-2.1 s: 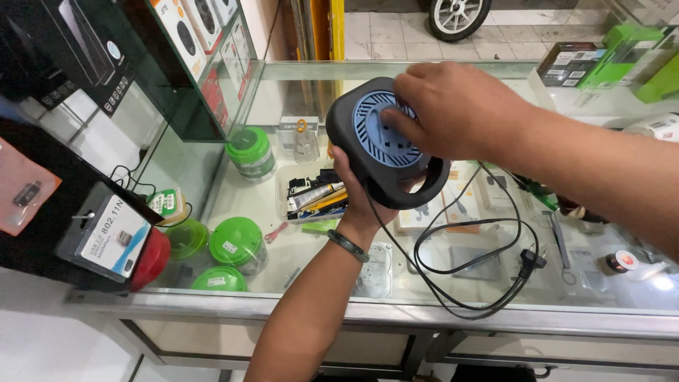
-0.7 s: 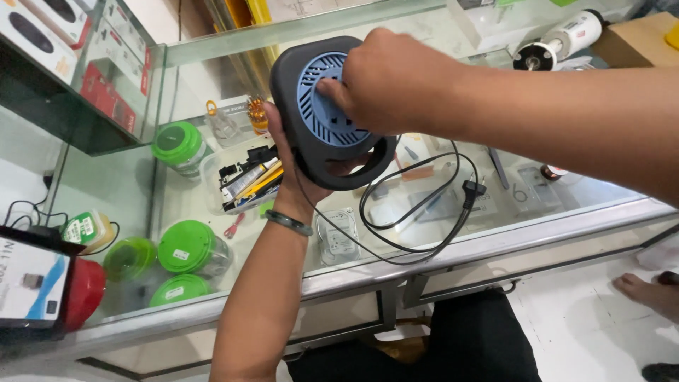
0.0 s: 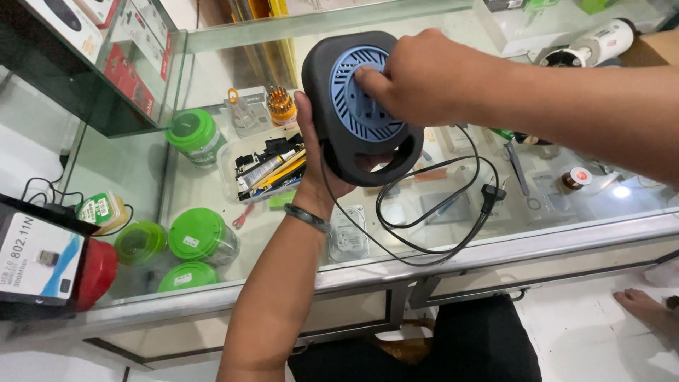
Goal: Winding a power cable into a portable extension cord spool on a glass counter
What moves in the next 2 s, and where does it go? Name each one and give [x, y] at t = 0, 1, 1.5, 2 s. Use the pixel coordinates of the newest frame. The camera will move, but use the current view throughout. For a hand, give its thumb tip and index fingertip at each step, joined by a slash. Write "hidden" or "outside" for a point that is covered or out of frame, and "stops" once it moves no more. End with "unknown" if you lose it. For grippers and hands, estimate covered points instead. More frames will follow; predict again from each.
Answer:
black and blue extension cord spool: [363, 102] [389, 102] [404, 105] [394, 102]
left hand: [299, 97]/[372, 82] [349, 101]/[335, 72] [382, 114]/[360, 83] [385, 119]/[345, 77]
right hand: [356, 74]/[413, 106] [423, 102]/[431, 54] [430, 98]/[437, 69] [435, 100]/[440, 73]

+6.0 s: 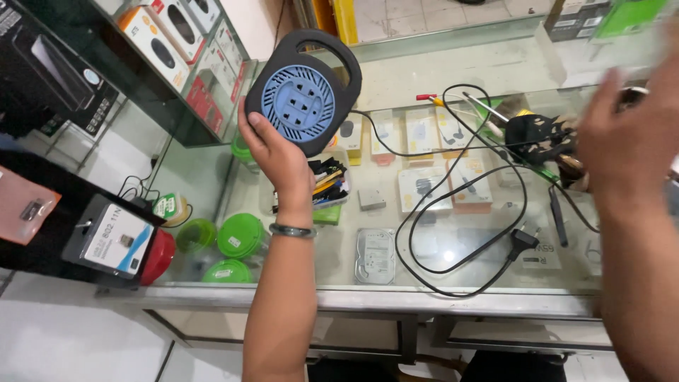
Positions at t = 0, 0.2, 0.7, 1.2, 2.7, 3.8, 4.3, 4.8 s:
black and blue extension cord spool: [302, 98] [343, 102] [431, 139] [442, 138] [440, 157] [417, 152] [411, 150] [414, 175]
black power cable with plug: [467, 207] [466, 204] [477, 238] stops
left hand: [251, 118]/[243, 99] [285, 116]/[278, 92] [384, 136]/[381, 108] [415, 143]/[396, 106] [408, 170]/[416, 120] [363, 139]/[401, 124] [349, 127]/[407, 117] [345, 138]/[413, 133]
right hand: [615, 62]/[675, 16] [467, 137]/[468, 119] [438, 154]/[443, 131] [437, 147]/[448, 169] [461, 137]/[464, 169] [444, 118]/[403, 144] [410, 157]/[426, 147] [414, 183]/[406, 150]

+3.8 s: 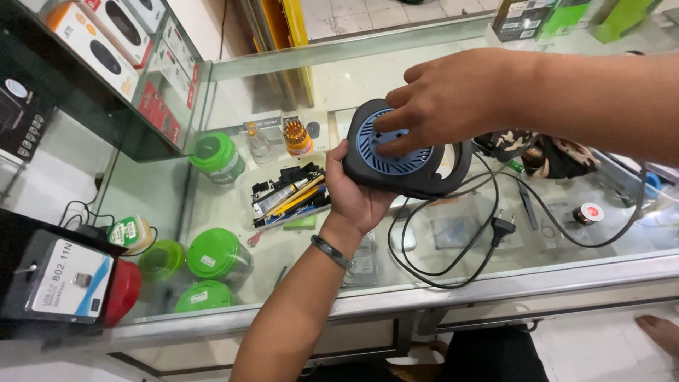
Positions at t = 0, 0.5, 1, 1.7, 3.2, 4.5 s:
black and blue extension cord spool: [401, 151] [396, 149] [401, 173] [363, 148] [384, 159] [394, 168]
left hand: [346, 141]/[382, 124] [332, 130]/[388, 117] [329, 141]/[397, 133] [294, 139]/[348, 110] [315, 140]/[379, 121] [330, 136]/[391, 128]
right hand: [425, 117]/[389, 144] [396, 156]/[410, 145] [402, 182]/[392, 149] [364, 133]/[369, 119] [380, 154]/[400, 147] [396, 148]/[403, 147]

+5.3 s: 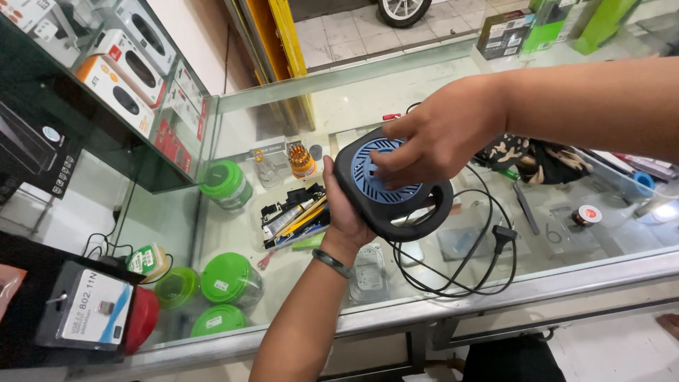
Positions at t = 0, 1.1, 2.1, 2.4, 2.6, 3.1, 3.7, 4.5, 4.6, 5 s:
black and blue extension cord spool: [390, 183] [390, 182] [375, 173] [378, 177] [381, 181] [388, 182] [379, 177] [392, 184] [394, 188] [389, 179]
left hand: [326, 156]/[380, 145] [328, 156]/[382, 145] [313, 156]/[365, 133] [315, 161]/[366, 138] [319, 162]/[371, 141] [327, 163]/[375, 146] [321, 165]/[368, 146] [329, 156]/[384, 141] [333, 156]/[389, 145] [333, 161]/[382, 146]
right hand: [403, 161]/[380, 179] [389, 165]/[383, 161] [384, 142]/[360, 129] [387, 157]/[367, 170] [385, 160]/[366, 175] [387, 161]/[370, 173] [381, 175]/[385, 160] [390, 166]/[376, 169] [393, 169]/[381, 171] [388, 178]/[402, 168]

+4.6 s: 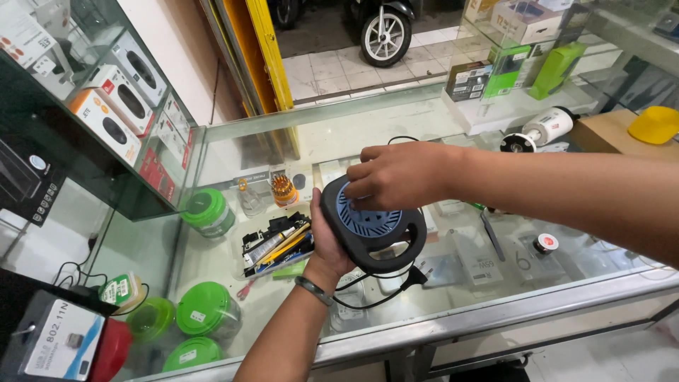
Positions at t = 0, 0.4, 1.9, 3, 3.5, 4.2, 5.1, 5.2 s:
black and blue extension cord spool: [372, 218] [368, 209] [372, 216] [335, 193] [302, 182] [304, 180] [325, 189] [322, 189]
black power cable with plug: [382, 279] [382, 279] [382, 279] [382, 279] [382, 279] [377, 261] [369, 288] [369, 288]
left hand: [315, 187]/[368, 178] [315, 191]/[361, 178] [311, 184]/[363, 175] [269, 187]/[329, 156] [239, 195]/[281, 149] [245, 195]/[278, 158] [277, 189]/[307, 159] [281, 185]/[315, 156]
right hand: [371, 200]/[359, 202] [368, 208]/[381, 198] [381, 217]/[362, 195] [321, 190]/[339, 168] [345, 242]/[359, 239] [360, 226]/[366, 219] [317, 171]/[330, 161] [314, 167]/[328, 165]

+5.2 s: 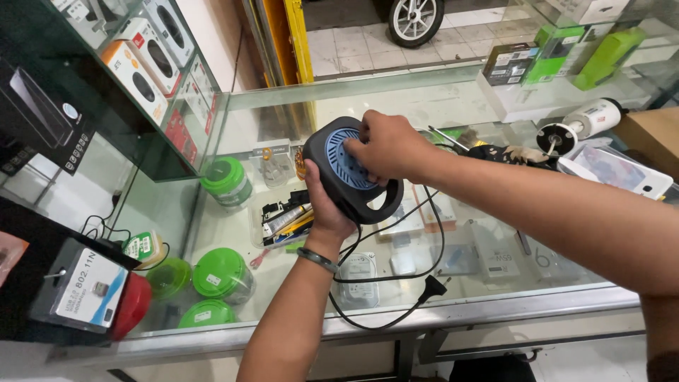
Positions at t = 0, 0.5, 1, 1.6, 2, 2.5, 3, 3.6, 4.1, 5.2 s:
black and blue extension cord spool: [352, 169] [369, 175] [367, 174] [366, 176] [338, 161] [286, 162] [297, 163] [333, 163] [340, 166] [353, 169]
black power cable with plug: [395, 272] [395, 272] [395, 272] [395, 272] [374, 236] [403, 244] [422, 216] [452, 270] stops
left hand: [311, 161]/[347, 134] [312, 157]/[360, 137] [313, 162]/[364, 140] [327, 169]/[364, 143] [302, 166]/[323, 140] [256, 181]/[265, 147] [256, 176]/[273, 143] [292, 170]/[314, 137] [308, 170]/[330, 139] [306, 164]/[345, 133]
right hand: [347, 145]/[361, 145] [379, 167]/[363, 160] [361, 161]/[387, 161] [373, 162]/[388, 165] [395, 225]/[393, 225] [444, 258]/[447, 246] [451, 184]/[441, 182] [364, 152]/[360, 142] [336, 149]/[359, 162] [357, 170]/[362, 151]

